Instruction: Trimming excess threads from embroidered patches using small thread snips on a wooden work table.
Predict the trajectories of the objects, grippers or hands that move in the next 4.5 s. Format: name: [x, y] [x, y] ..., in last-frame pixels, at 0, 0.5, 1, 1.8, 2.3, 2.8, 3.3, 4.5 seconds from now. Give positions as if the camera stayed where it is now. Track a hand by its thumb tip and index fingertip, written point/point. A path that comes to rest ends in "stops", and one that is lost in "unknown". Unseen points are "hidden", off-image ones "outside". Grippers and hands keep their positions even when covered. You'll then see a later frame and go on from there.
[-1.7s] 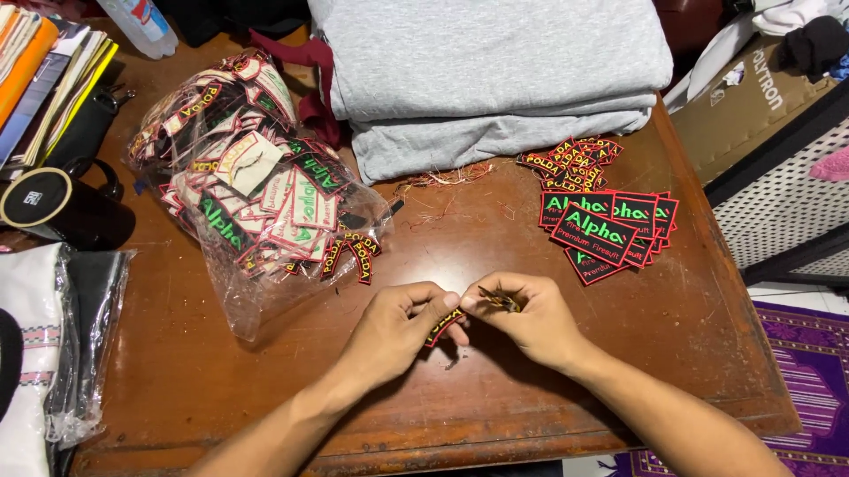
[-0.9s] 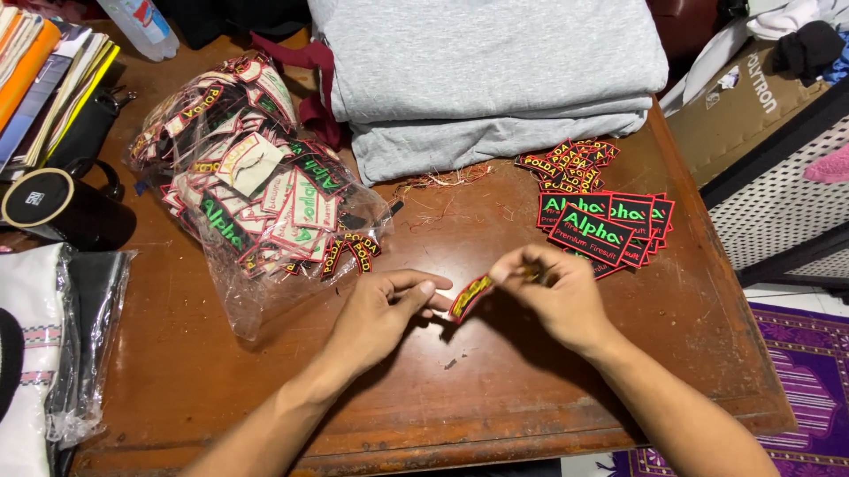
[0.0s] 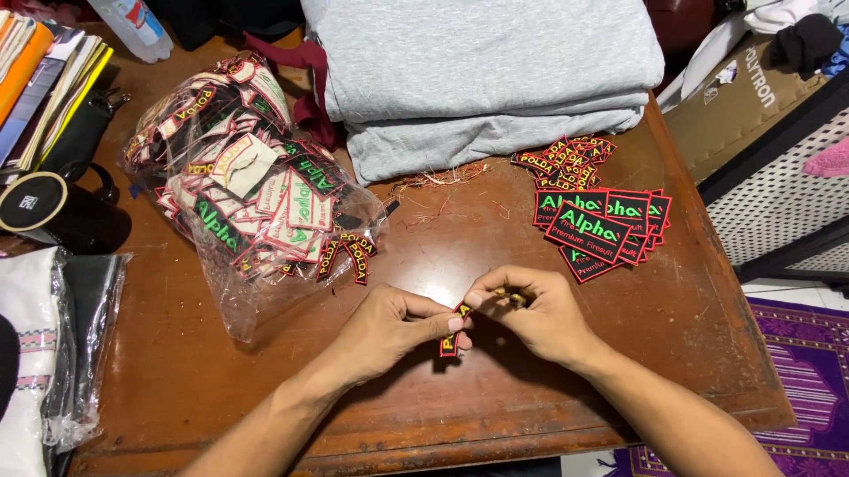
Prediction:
curved black POLDA patch with red border: [452, 330] [484, 270] [468, 283] [433, 258] [446, 268] [451, 271] [451, 272] [447, 267]
yellow-handled thread snips: [513, 298] [556, 258] [529, 274] [513, 264] [492, 277] [490, 283] stops
left hand: [465, 325]/[471, 324] [461, 323]/[469, 336] [455, 306]/[459, 306] [420, 278]/[436, 270] [433, 290]/[448, 277] [433, 291]/[440, 284] [434, 290]/[445, 288] [427, 284]/[437, 285]
right hand: [472, 297]/[469, 297] [515, 251]/[515, 259] [492, 269]/[494, 275] [491, 277]/[493, 248] [476, 296]/[469, 264] [484, 296]/[466, 280] [484, 299]/[466, 281] [477, 302]/[461, 279]

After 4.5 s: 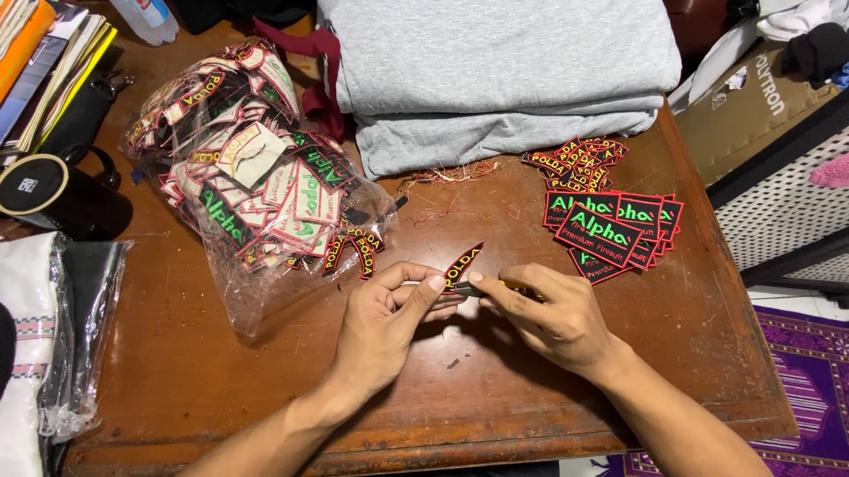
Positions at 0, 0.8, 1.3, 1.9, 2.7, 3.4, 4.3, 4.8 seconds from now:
curved black POLDA patch with red border: [460, 266] [462, 272] [449, 258] [464, 283] [467, 283] [476, 276] [490, 293] [470, 269]
yellow-handled thread snips: [501, 290] [496, 292] [512, 282] [512, 272] [517, 274] [515, 313] [508, 326] [545, 298]
left hand: [440, 284]/[449, 285] [441, 288]/[450, 290] [430, 275]/[437, 277] [448, 283]/[453, 276] [448, 288]/[456, 275] [458, 297]/[465, 286] [469, 310]/[475, 299] [448, 287]/[450, 273]
right hand: [490, 304]/[476, 280] [490, 309]/[476, 283] [492, 290]/[482, 265] [501, 283]/[495, 272] [509, 291]/[499, 264] [482, 311]/[481, 291] [480, 318]/[491, 307] [508, 278]/[512, 275]

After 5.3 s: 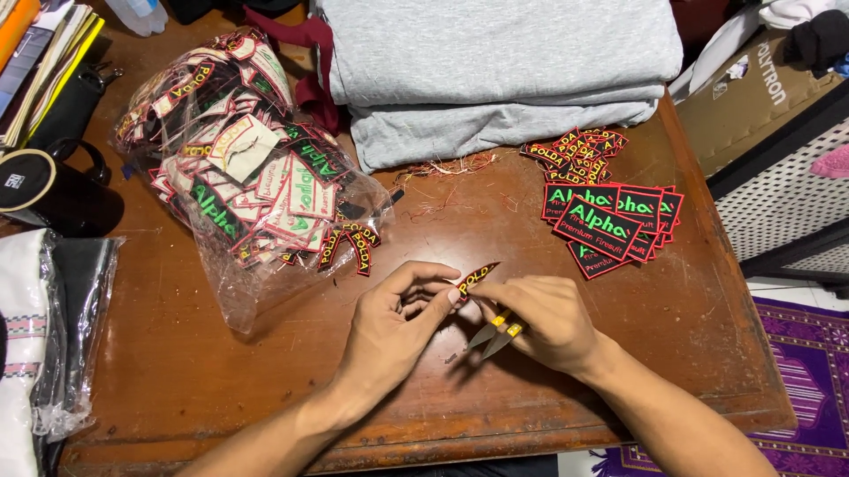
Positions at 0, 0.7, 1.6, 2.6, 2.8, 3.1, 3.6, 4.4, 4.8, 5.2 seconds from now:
curved black POLDA patch with red border: [475, 277] [474, 285] [450, 296] [461, 300] [467, 307] [468, 315] [475, 321] [475, 321] [462, 303] [469, 315]
yellow-handled thread snips: [505, 326] [530, 290] [504, 294] [512, 272] [506, 278] [506, 284] [504, 288] [512, 281] [522, 270] [509, 283]
left hand: [456, 297]/[459, 279] [464, 302]/[456, 293] [444, 283]/[446, 274] [457, 303]/[455, 284] [462, 309]/[462, 291] [463, 311]/[462, 295] [467, 320]/[468, 298] [468, 319]/[465, 298] [456, 303]/[455, 288] [463, 314]/[463, 298]
right hand: [481, 309]/[474, 292] [487, 287]/[477, 263] [483, 308]/[482, 271] [523, 276]/[495, 266] [514, 280]/[489, 272] [505, 287]/[487, 276] [493, 295]/[487, 282] [508, 294]/[492, 274] [522, 277]/[504, 260] [515, 288]/[491, 279]

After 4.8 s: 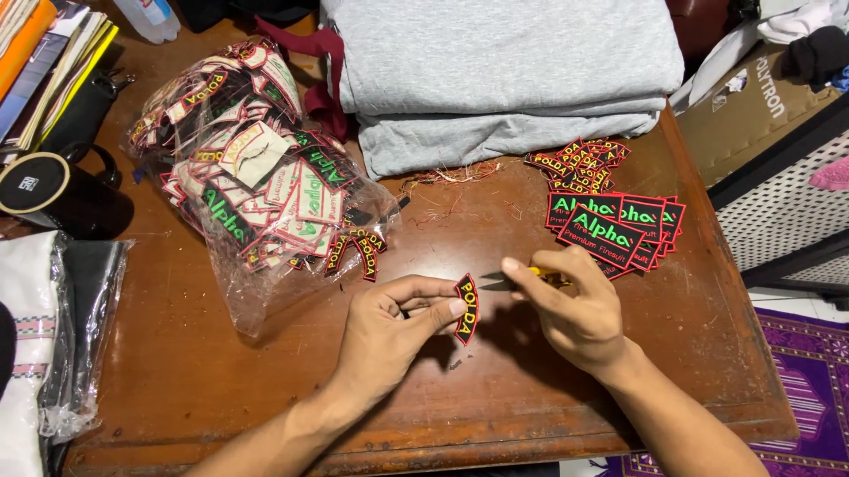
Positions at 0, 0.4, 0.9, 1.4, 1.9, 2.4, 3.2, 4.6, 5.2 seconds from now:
curved black POLDA patch with red border: [468, 309] [476, 321] [468, 310] [473, 317] [470, 321] [466, 309] [462, 306] [464, 323] [463, 326]
yellow-handled thread snips: [528, 277] [515, 289] [528, 283] [515, 288] [514, 290] [516, 290] [519, 288] [502, 318] [500, 320]
left hand: [462, 308]/[461, 294] [470, 319]/[470, 304] [463, 310]/[462, 291] [468, 317]/[467, 301] [466, 317]/[466, 307] [463, 306]/[464, 294] [456, 302]/[464, 290] [450, 315]/[464, 312] [446, 316]/[463, 314]
right hand: [528, 283]/[510, 267] [521, 294]/[498, 285] [538, 285]/[513, 272] [523, 289]/[501, 281] [526, 298]/[496, 283] [498, 294]/[476, 276] [522, 293]/[502, 273] [509, 321]/[494, 304] [501, 328]/[489, 309]

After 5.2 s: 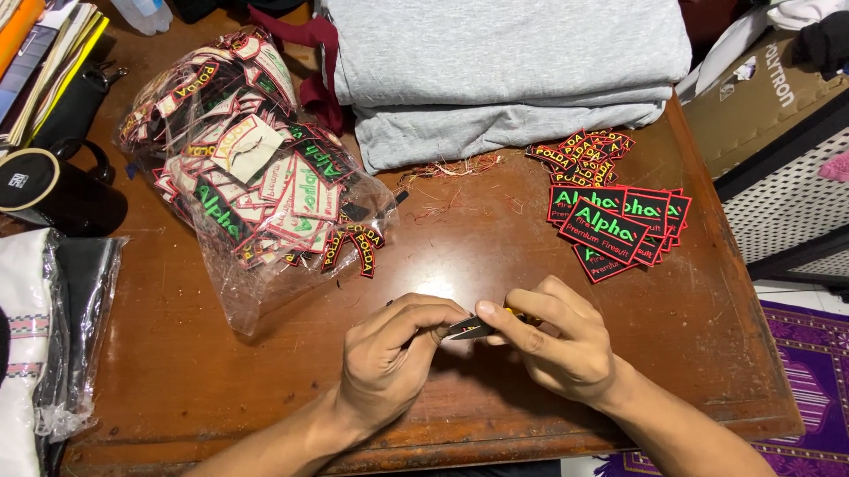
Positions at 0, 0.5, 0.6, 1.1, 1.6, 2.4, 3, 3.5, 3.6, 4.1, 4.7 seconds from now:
curved black POLDA patch with red border: [459, 327] [461, 328] [460, 328] [460, 328] [459, 326] [461, 325] [457, 302] stops
yellow-handled thread snips: [497, 321] [498, 320] [498, 320] [498, 319] [498, 318] [517, 296] [521, 288] stops
left hand: [442, 317]/[459, 315] [447, 319]/[461, 317] [445, 318]/[462, 317] [444, 319]/[460, 318] [442, 320]/[459, 316] [452, 317]/[459, 313] [453, 302]/[457, 283] [457, 308]/[455, 282] [458, 310]/[455, 284] [457, 308]/[436, 276] [451, 304]/[430, 290]
right hand: [499, 329]/[486, 309] [495, 332]/[486, 310] [497, 330]/[486, 309] [499, 325]/[485, 307] [498, 327]/[485, 305] [509, 309]/[500, 279] [510, 298]/[505, 274] [523, 294]/[506, 271] [522, 294]/[504, 274] stops

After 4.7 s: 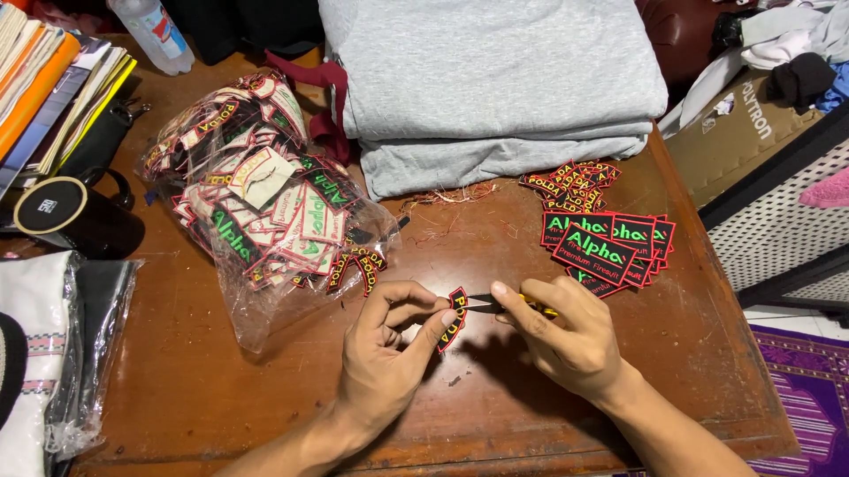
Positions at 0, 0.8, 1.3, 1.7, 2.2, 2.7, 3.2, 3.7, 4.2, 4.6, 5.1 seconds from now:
left hand: [451, 319]/[431, 306] [449, 318]/[452, 297] [450, 318]/[454, 295] [446, 315]/[452, 293] [447, 316]/[438, 302] [449, 319]/[439, 309] [449, 319]/[437, 309] [445, 314]/[433, 305] [445, 314]/[436, 303] [445, 315]/[432, 300] [444, 314]/[430, 295]

